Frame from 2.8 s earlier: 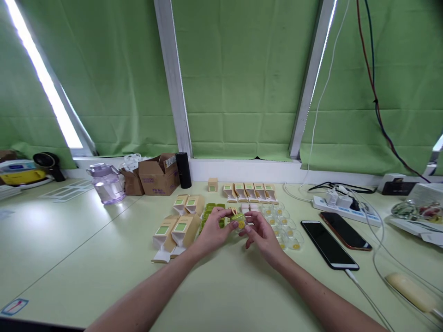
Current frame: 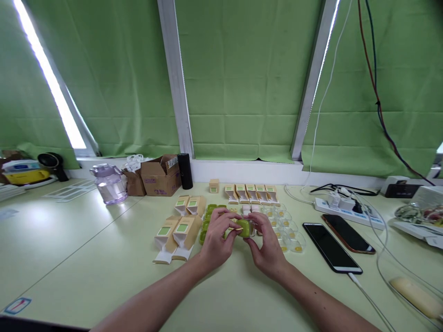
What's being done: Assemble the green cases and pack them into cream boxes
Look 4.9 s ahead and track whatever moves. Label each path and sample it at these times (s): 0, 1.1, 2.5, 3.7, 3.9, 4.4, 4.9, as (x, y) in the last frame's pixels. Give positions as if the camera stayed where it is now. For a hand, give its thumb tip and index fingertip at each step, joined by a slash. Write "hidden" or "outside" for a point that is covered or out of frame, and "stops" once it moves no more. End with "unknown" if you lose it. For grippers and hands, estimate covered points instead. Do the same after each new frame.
green case lid: (244, 228) (242, 226) (225, 210) (228, 216) (228, 218) (239, 217) (244, 217)
clear plastic case base: (252, 229) (252, 229) (303, 254) (306, 260) stops
pale pink cube insert: (251, 229) (251, 229) (232, 211) (234, 216) (234, 217) (245, 217) (251, 218)
small yellow ring handle: (235, 226) (233, 223) (218, 209) hidden hidden (231, 219) (235, 214)
left hand: (236, 227)/(240, 232) (234, 225)/(237, 230) (224, 206)/(219, 212) (227, 213)/(222, 218) (228, 214)/(222, 221) (226, 209)/(226, 222) (223, 207)/(221, 217)
right hand: (247, 238)/(247, 217) (249, 236)/(248, 216) (315, 261)/(312, 265) (253, 231)/(237, 218) (246, 227)/(231, 216) (241, 224)/(242, 212) (249, 220)/(248, 214)

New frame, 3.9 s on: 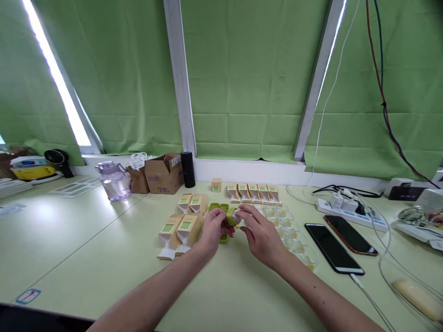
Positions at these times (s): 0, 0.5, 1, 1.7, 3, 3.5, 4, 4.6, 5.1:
green case lid: (231, 217) (242, 215) (247, 216) (243, 219) (238, 221) stops
pale pink cube insert: (237, 216) (247, 216) (253, 217) (250, 219) (246, 223) (245, 224) (245, 224) (243, 223) (247, 221)
left hand: (231, 213)/(225, 219) (229, 208)/(229, 221) (226, 205)/(224, 215) (240, 216)/(237, 214) (240, 223)/(244, 215) (240, 224)/(245, 216) (240, 225)/(245, 216) (238, 223)/(247, 220) (243, 227)/(246, 214)
right hand: (249, 226)/(234, 215) (244, 222)/(245, 211) (252, 219)/(251, 213) (247, 224)/(252, 213) (247, 228)/(241, 215) (248, 228)/(239, 216) (249, 229)/(240, 215) (248, 228)/(238, 215) (248, 226)/(244, 215)

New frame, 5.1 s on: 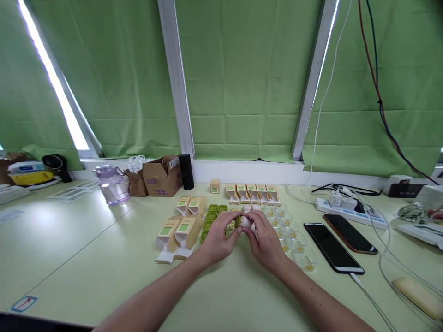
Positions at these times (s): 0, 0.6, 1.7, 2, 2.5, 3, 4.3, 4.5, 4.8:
green case lid: (237, 221) (239, 220) (234, 214) stops
pale pink cube insert: (246, 222) (247, 221) (258, 211) (258, 210) (262, 211) (261, 224) (262, 238) (263, 238) hidden
left hand: (242, 228)/(245, 215) (247, 227)/(244, 214) (236, 218)/(233, 205) (235, 219)/(232, 205) (234, 219)/(230, 205) (236, 219)/(231, 205) (236, 220)/(230, 207) stops
right hand: (247, 227)/(242, 217) (245, 221)/(245, 217) (262, 209)/(258, 209) (261, 209)/(260, 206) (256, 214)/(258, 204) (269, 229)/(260, 223) (274, 237)/(264, 232) (269, 228)/(262, 222) (246, 225)/(247, 211)

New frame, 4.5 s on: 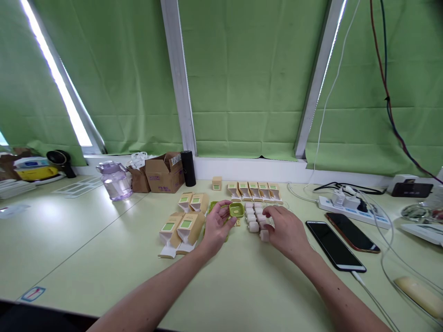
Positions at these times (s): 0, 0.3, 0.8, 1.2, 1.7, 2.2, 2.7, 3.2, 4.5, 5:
green case lid: (237, 210) (238, 211) (245, 215) (247, 217) (249, 218) (249, 219) (247, 219) (247, 220) (246, 222) (249, 216)
small yellow ring handle: hidden (227, 209) (250, 220) (250, 220) (243, 217) (240, 218) (238, 218) (238, 219) (239, 222) hidden
left hand: (239, 218)/(232, 205) (240, 219)/(233, 207) (245, 220)/(241, 216) (244, 218)/(237, 210) (243, 218)/(239, 214) (244, 221)/(243, 215) (241, 221)/(241, 217) (240, 220)/(240, 219) (241, 222)/(241, 224) (241, 222)/(239, 211)
right hand: (271, 226)/(264, 219) (248, 222)/(249, 208) (246, 223)/(246, 209) (247, 225)/(247, 210) (247, 226)/(249, 211) (247, 228)/(246, 212) (246, 228)/(244, 211) (246, 228)/(244, 211) (246, 230)/(241, 214) (251, 218)/(245, 205)

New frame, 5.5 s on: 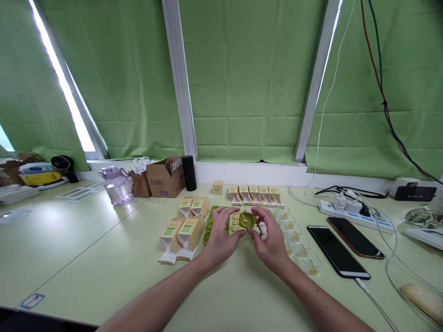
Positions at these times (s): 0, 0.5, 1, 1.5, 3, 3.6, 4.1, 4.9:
left hand: (244, 229)/(240, 213) (243, 228)/(243, 215) (243, 231)/(246, 217) stops
right hand: (251, 227)/(251, 210) (252, 230)/(245, 219) (253, 228)/(244, 222) (254, 227)/(245, 227) (252, 227)/(249, 232) stops

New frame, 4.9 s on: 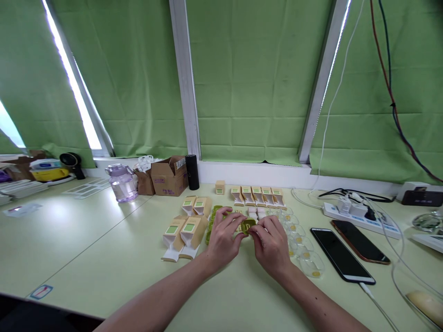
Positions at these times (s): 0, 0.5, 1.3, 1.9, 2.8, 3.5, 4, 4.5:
green case lid: (248, 226) (238, 214) (235, 210) (231, 207) (227, 206) (220, 195) (215, 237) (212, 243)
small yellow ring handle: hidden (248, 229) hidden hidden (241, 236) stops
left hand: (242, 230)/(248, 219) (235, 219)/(235, 207) (234, 216)/(232, 203) (231, 213)/(226, 199) (222, 203)/(227, 210) (221, 198)/(220, 202) (220, 227)/(223, 232) (219, 253)/(219, 262)
right hand: (255, 228)/(250, 234) (252, 229)/(248, 235) (245, 235)/(246, 241) (247, 244)/(246, 248) (244, 265)/(241, 266) (239, 259)/(241, 264) (242, 249)/(238, 251) (243, 256)/(235, 255)

